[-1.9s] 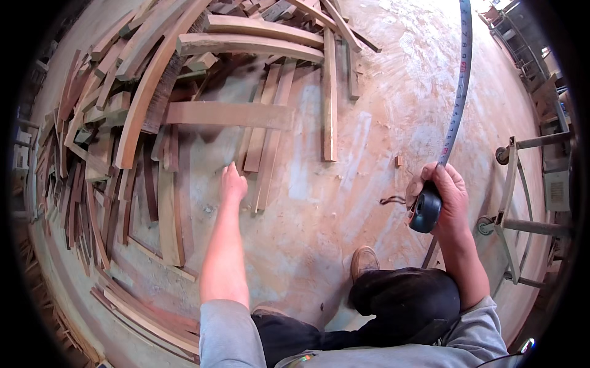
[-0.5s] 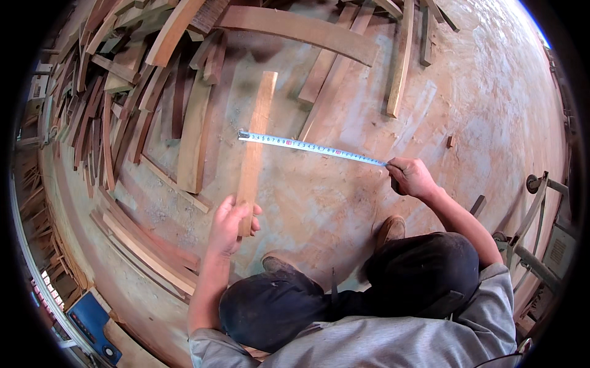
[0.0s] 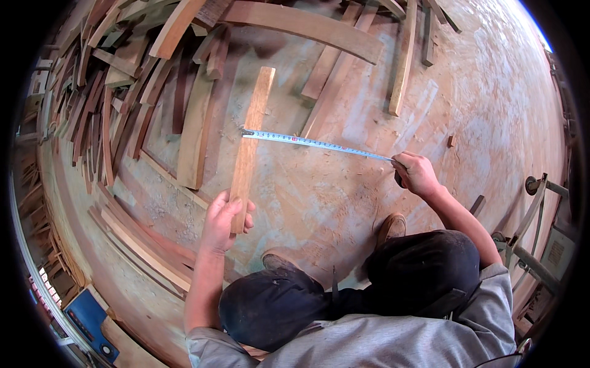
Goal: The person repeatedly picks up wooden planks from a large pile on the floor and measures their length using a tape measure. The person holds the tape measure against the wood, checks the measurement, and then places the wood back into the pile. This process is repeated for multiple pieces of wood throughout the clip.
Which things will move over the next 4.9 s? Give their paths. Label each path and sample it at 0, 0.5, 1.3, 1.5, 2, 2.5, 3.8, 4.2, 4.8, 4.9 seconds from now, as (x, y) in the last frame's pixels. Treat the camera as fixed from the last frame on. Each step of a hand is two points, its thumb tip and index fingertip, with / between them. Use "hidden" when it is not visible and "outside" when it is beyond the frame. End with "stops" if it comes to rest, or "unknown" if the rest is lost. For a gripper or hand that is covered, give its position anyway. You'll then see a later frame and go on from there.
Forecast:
black and orange tape measure: (401, 177) (402, 176) (340, 196) (308, 207) (290, 223) (294, 233) (276, 204) (270, 231) (359, 323) (381, 307)
short light wooden plank: (251, 149) (250, 141) (209, 153) (210, 149) (193, 147) (185, 154) (240, 354) hidden hidden hidden
left hand: (238, 199)/(243, 194) (240, 203)/(228, 190) (238, 196)/(248, 178) (242, 194)/(252, 175) (228, 188)/(240, 170) (216, 188)/(225, 170) (246, 350)/(253, 350) (214, 328)/(210, 332) (307, 119)/(292, 92) (319, 115)/(300, 89)
right hand: (396, 166)/(397, 167) (398, 161)/(400, 170) (311, 166)/(312, 174) (282, 179)/(284, 189) (265, 194)/(267, 202) (267, 206)/(269, 215) (246, 183)/(254, 190) (238, 216)/(246, 211) (316, 302)/(324, 299) (342, 285)/(343, 282)

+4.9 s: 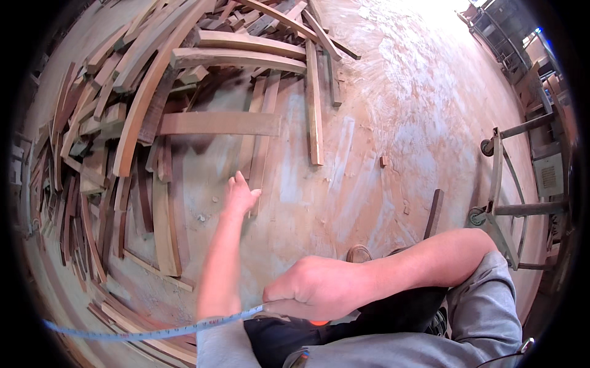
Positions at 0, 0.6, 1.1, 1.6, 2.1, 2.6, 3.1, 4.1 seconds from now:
black and orange tape measure: (317, 321) (336, 265) (323, 276) (293, 273) (268, 259) (270, 262) (270, 328) (209, 299)
thick pale wooden plank: (250, 138) (263, 123) (255, 139) (227, 237) (172, 309) (148, 348) hidden hidden
long thin reddish plank: (263, 144) (263, 144) (263, 144) (263, 144) (263, 144) (263, 144) (263, 144) (271, 154)
left hand: (256, 190)/(236, 173) (272, 173)/(253, 171) (248, 185)/(237, 178) (234, 294)/(217, 287) (203, 347)/(210, 325) (173, 356)/(169, 355) (193, 255)/(179, 242) (282, 237)/(271, 236)
right hand: (272, 309)/(279, 309) (301, 249)/(306, 252) (292, 260)/(295, 262) (266, 256)/(272, 262) (240, 234)/(248, 246) (240, 232)/(249, 247) (238, 312)/(244, 309) (257, 284)/(265, 279)

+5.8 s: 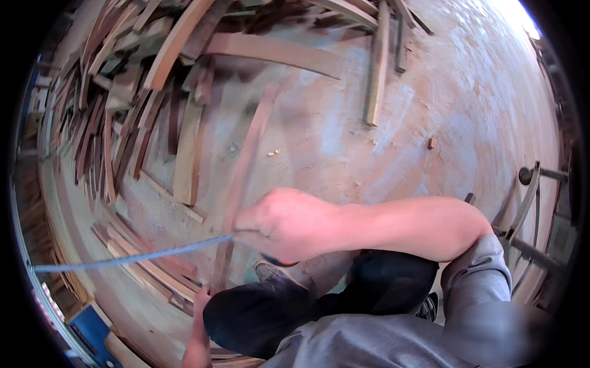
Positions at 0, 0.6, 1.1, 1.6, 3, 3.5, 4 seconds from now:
black and orange tape measure: (279, 260) (276, 228) (290, 233) (285, 260) (347, 259) (335, 280) (320, 294)
long thin reddish plank: (240, 179) (155, 274) (135, 278) hidden hidden hidden hidden
long curved orange plank with holes: (175, 39) (175, 39) (175, 39) (175, 39) (193, 10) (218, 101) (223, 106)
left hand: (222, 292)/(216, 288) (213, 319)/(221, 320) (167, 302)/(176, 312) (166, 291)/(164, 292) (173, 138)/(155, 132) (220, 230)/(222, 222) (224, 227)/(231, 217)
right hand: (249, 239)/(250, 236) (251, 198)/(259, 215) (263, 207)/(274, 216) (255, 244)/(260, 244) (325, 226)/(322, 237) (311, 249)/(312, 254) (297, 267)/(298, 269)

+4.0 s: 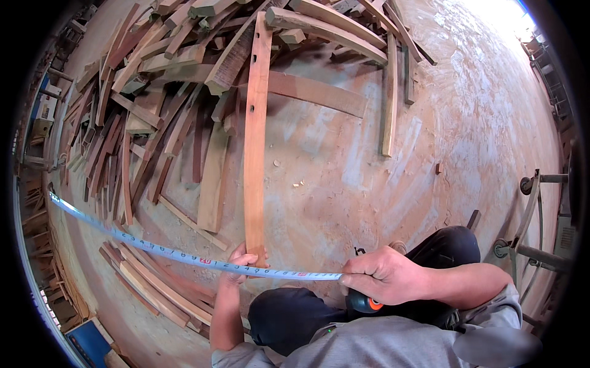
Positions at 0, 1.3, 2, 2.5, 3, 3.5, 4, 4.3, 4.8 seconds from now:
black and orange tape measure: (365, 302) (361, 215) (344, 258) (332, 288) (386, 295) (402, 282) (388, 285) (387, 280) (406, 254)
long curved orange plank with holes: (255, 138) (155, 262) (162, 304) hidden hidden hidden hidden hidden hidden
thick plank with dark rough side: (232, 55) (232, 55) (232, 55) (232, 55) (245, 39) (247, 41) (244, 119) (238, 119) (169, 240)
left hand: (253, 254)/(258, 244) (231, 319)/(229, 313) (197, 322)/(194, 323) (165, 253)/(152, 251) (225, 97)/(199, 85) (231, 93)/(208, 85) (262, 191)/(242, 182) (262, 173)/(264, 168) (197, 271)/(204, 261)
right hand: (345, 281)/(344, 284) (337, 175)/(339, 190) (318, 235)/(324, 240) (304, 274)/(307, 272) (364, 275)/(358, 278) (380, 254)/(376, 273) (366, 260)/(364, 277) (369, 248)/(365, 264) (391, 211)/(392, 229)

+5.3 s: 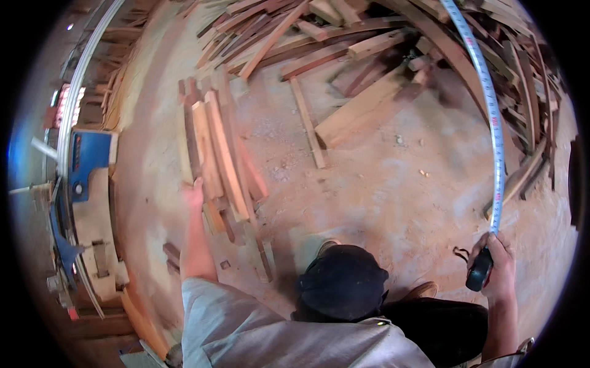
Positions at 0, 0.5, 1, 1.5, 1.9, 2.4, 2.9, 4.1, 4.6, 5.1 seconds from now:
black and orange tape measure: (479, 270) (457, 286) (468, 342) (502, 335) (509, 334) (512, 328) (513, 327) (498, 330) (517, 283) (487, 279)
smooth pale curved plank: (528, 91) (528, 91) (528, 91) (528, 91) (528, 95) (537, 111) (521, 178) (357, 91) (195, 149) hidden
left hand: (201, 179)/(185, 184) (216, 161)/(207, 163) (454, 64)/(450, 38) (503, 53)/(497, 23) (507, 59)/(509, 34) (514, 73)/(521, 66) (502, 193)/(493, 188) (304, 182)/(346, 168) (213, 197)/(209, 192) (229, 199)/(225, 196)
right hand: (488, 234)/(480, 245) (467, 251)/(452, 258) (484, 302)/(469, 314) (515, 306)/(512, 311) (520, 308)/(516, 312) (520, 301)/(519, 303) (520, 299)/(518, 303) (525, 293)/(514, 301) (538, 243)/(528, 250) (500, 245)/(490, 255)

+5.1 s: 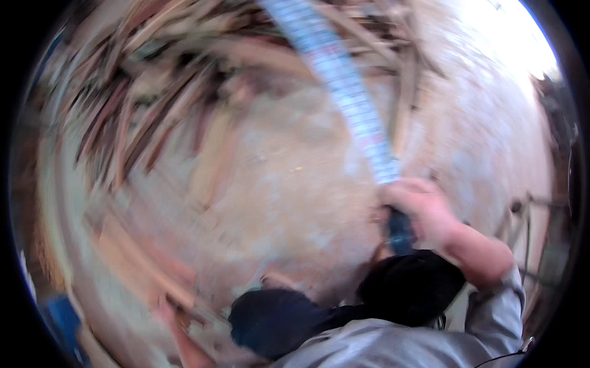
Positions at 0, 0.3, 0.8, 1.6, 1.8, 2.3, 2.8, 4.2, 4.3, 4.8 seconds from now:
black and orange tape measure: (399, 232) (383, 262) (439, 241) (459, 196) (457, 219) (463, 243) (356, 225) (397, 173) (417, 165) (487, 187)
long straight narrow plank: (404, 101) (404, 101) (404, 101) (418, 125) (429, 126) (308, 50) outside hidden hidden hidden
left hand: (165, 298)/(162, 297) (162, 244)/(146, 237) (374, 161)/(363, 144) (387, 184)/(386, 188) (394, 176)/(394, 181) (253, 262)/(300, 226) (242, 359)/(244, 359) (317, 30)/(313, 4) (325, 30)/(327, 5) (318, 30)/(322, 15)
right hand: (388, 193)/(385, 209) (368, 219)/(359, 240) (427, 193)/(416, 216) (452, 147)/(439, 172) (449, 162)/(430, 185) (442, 203)/(439, 232) (326, 202)/(332, 213) (393, 137)/(384, 147) (413, 135)/(406, 143) (476, 170)/(475, 172)

